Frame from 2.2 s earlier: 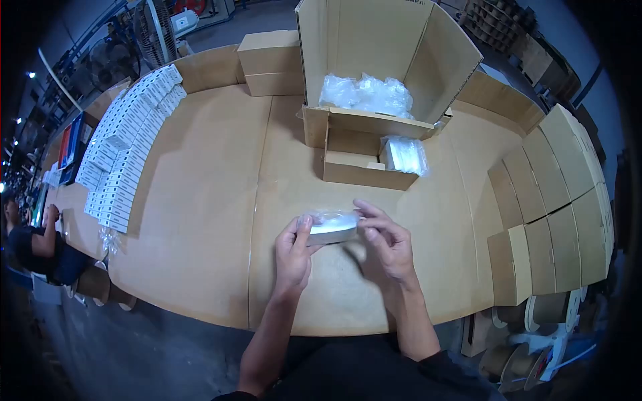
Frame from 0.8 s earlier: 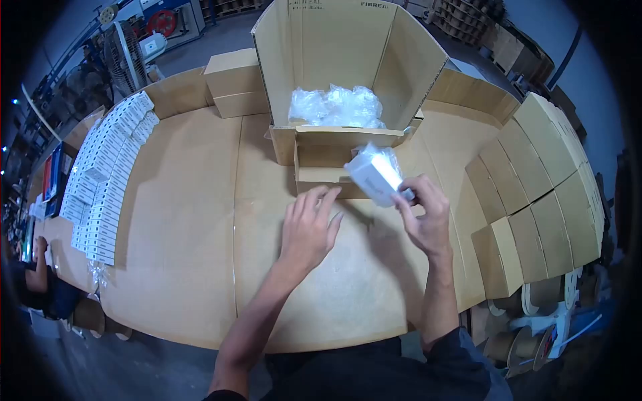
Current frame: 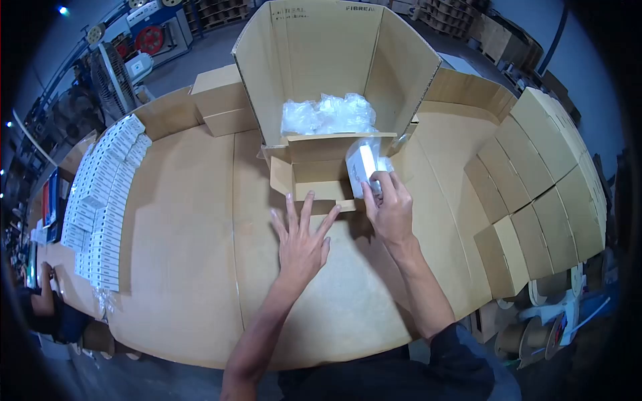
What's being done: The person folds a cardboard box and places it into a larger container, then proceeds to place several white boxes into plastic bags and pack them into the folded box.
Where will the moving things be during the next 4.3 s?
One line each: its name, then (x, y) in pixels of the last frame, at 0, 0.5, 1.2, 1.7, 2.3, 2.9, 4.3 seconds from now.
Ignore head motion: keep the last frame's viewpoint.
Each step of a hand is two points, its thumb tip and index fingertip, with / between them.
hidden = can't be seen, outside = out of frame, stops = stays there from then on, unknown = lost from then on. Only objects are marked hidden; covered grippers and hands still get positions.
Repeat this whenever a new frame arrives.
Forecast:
white box in a clear plastic bag: (365, 168) (358, 181) (356, 176) hidden hidden hidden (355, 177)
small white box with logo: hidden hidden hidden hidden (84, 194) (86, 207) (382, 74)
left hand: (325, 240)/(338, 206) (324, 237)/(339, 208) (282, 244)/(287, 220) (116, 247)/(106, 231) (89, 212)/(80, 195) (89, 219)/(81, 210) (343, 137)/(348, 129)
right hand: (365, 186)/(372, 182) (358, 188)/(363, 188) (349, 168)/(353, 165) (133, 212)/(117, 200) (101, 186)/(86, 176) (98, 192)/(90, 173) (397, 70)/(371, 75)

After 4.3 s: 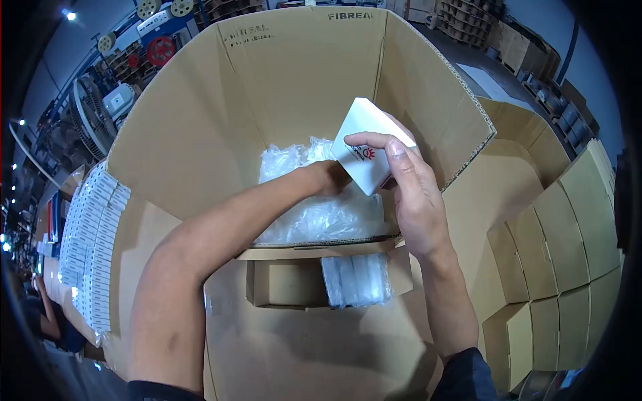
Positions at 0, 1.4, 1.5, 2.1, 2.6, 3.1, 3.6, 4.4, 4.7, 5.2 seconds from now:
small white box with logo: (371, 145) (345, 108) (345, 110) (338, 362) (312, 397) (316, 390) (322, 397) outside outside outside
clear plastic bag: hidden (306, 108) (305, 107) (274, 366) outside outside (283, 392) outside (282, 400) outside
left hand: (339, 189)/(347, 177) (292, 84)/(293, 85) (274, 67)/(273, 79) (216, 360)/(209, 340) outside outside (214, 398)/(194, 368) outside/(269, 392) outside/(268, 387) outside/(264, 386)
right hand: (399, 140)/(353, 144) (316, 123)/(331, 120) (321, 122)/(331, 124) (302, 385)/(310, 365) outside outside/(309, 399) outside outside outside outside

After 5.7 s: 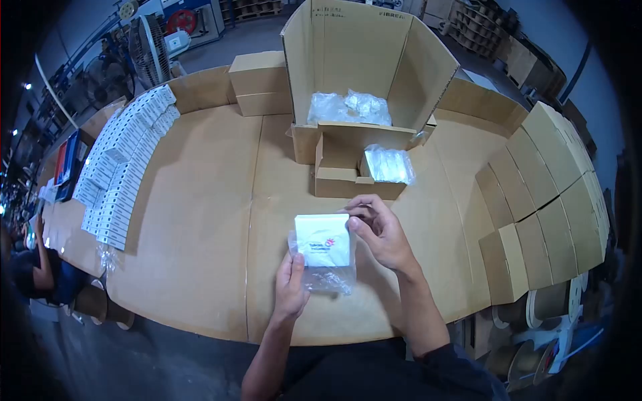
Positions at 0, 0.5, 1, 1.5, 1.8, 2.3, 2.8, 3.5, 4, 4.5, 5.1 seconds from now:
small white box with logo: (323, 241) (329, 243) (337, 250) (336, 253) (332, 249) (334, 253) (338, 253) (401, 169) (370, 159) (365, 166) hidden
clear plastic bag: (324, 264) (326, 250) (336, 243) (335, 248) (331, 246) (332, 251) (336, 253) (399, 165) (370, 155) (365, 164) hidden
left hand: (298, 254)/(307, 237) (296, 247)/(304, 230) (309, 247)/(303, 222) (316, 244)/(325, 245) (310, 239)/(321, 241) (297, 237)/(304, 234) (330, 261)/(328, 252) (353, 206)/(357, 175) (338, 215)/(358, 189) (332, 213)/(356, 192) (280, 234)/(276, 226)
right hand: (348, 220)/(350, 206) (356, 237)/(355, 234) (339, 248)/(346, 224) (355, 239)/(351, 241) (353, 255)/(349, 245) (343, 260)/(344, 244) (353, 253)/(355, 237) (417, 188)/(422, 184) (374, 170)/(382, 170) (368, 177)/(371, 180) (326, 188)/(320, 170)

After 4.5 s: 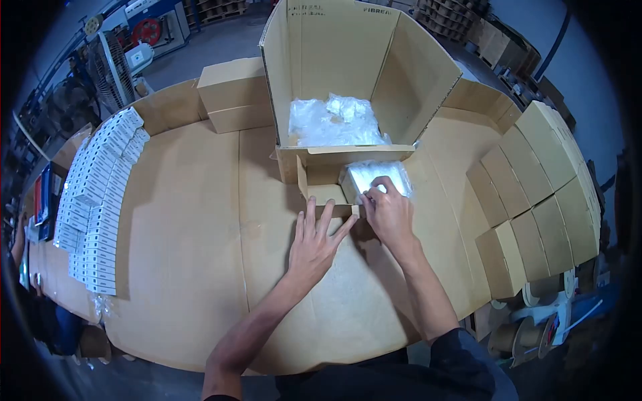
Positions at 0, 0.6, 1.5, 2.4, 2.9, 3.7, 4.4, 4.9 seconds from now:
small white box with logo: hidden hidden (81, 200) (124, 201) (399, 101) (412, 72) (394, 80) (410, 68)
clear plastic bag: hidden hidden hidden hidden hidden (350, 80) (350, 79) (376, 66)
left hand: (330, 238)/(354, 215) (279, 271)/(274, 264) (84, 211)/(73, 194) (130, 227)/(118, 220) (334, 115)/(337, 111) (345, 86)/(343, 77) (342, 73)/(335, 72) (324, 75)/(303, 71)
right hand: (365, 197)/(368, 198) (324, 219)/(316, 201) (95, 190)/(76, 169) (129, 214)/(124, 191) (401, 117)/(388, 108) (420, 72)/(400, 64) (379, 92)/(382, 94) (398, 79)/(397, 82)

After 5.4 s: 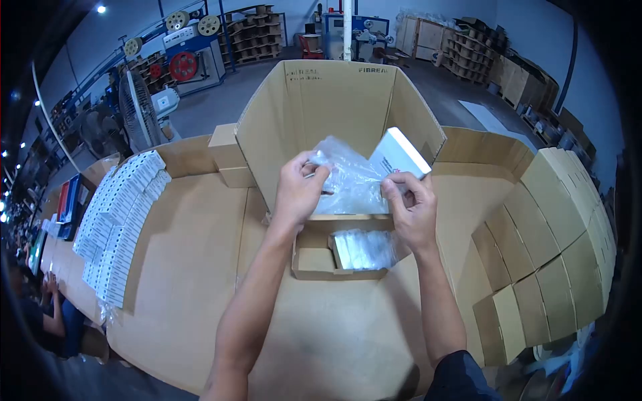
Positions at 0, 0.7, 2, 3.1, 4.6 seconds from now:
small white box with logo: (399, 160) (374, 308) (358, 324) (345, 334) (352, 336)
clear plastic bag: (348, 175) (333, 336) (322, 345) (321, 362) (302, 344)
left hand: (329, 168)/(325, 155) (294, 349)/(288, 324) (276, 348)/(259, 339) (310, 355)/(305, 355) (312, 355)/(296, 334)
right hand: (378, 189)/(385, 180) (352, 331)/(354, 326) (345, 341)/(344, 338) (335, 352)/(337, 347) (343, 357)/(339, 350)

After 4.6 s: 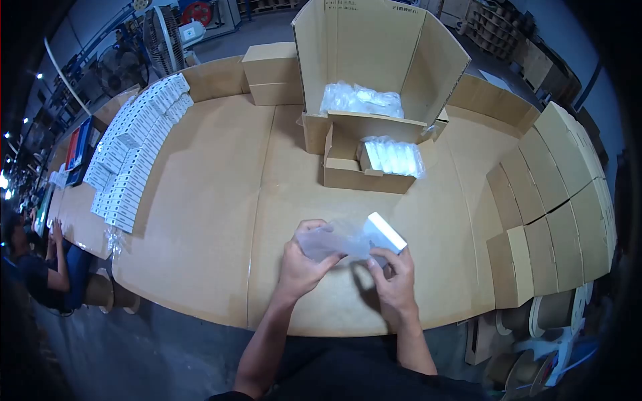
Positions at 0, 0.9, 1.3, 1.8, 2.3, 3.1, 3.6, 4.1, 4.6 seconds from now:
small white box with logo: (383, 237) (348, 236) (334, 229) (334, 224) (313, 224) (332, 237) (337, 244) (325, 244) (341, 240)
clear plastic bag: (333, 242) (337, 256) (330, 256) (329, 262) (316, 262) (329, 259) (333, 259) (327, 243) (338, 237)
left hand: (344, 253)/(328, 228) (338, 263)/(322, 237) (337, 262)/(316, 229) (322, 251)/(320, 236) (292, 235)/(306, 226) (296, 238)/(300, 224) (304, 247)/(307, 243) (292, 235)/(295, 229) (306, 231)/(298, 210)
right hand: (372, 262)/(369, 252) (371, 254)/(359, 251) (339, 256)/(338, 229) (371, 219)/(338, 206) (343, 238)/(339, 233) (360, 224)/(360, 218) (363, 226)/(360, 223) (362, 226)/(359, 227) (343, 246)/(353, 219)

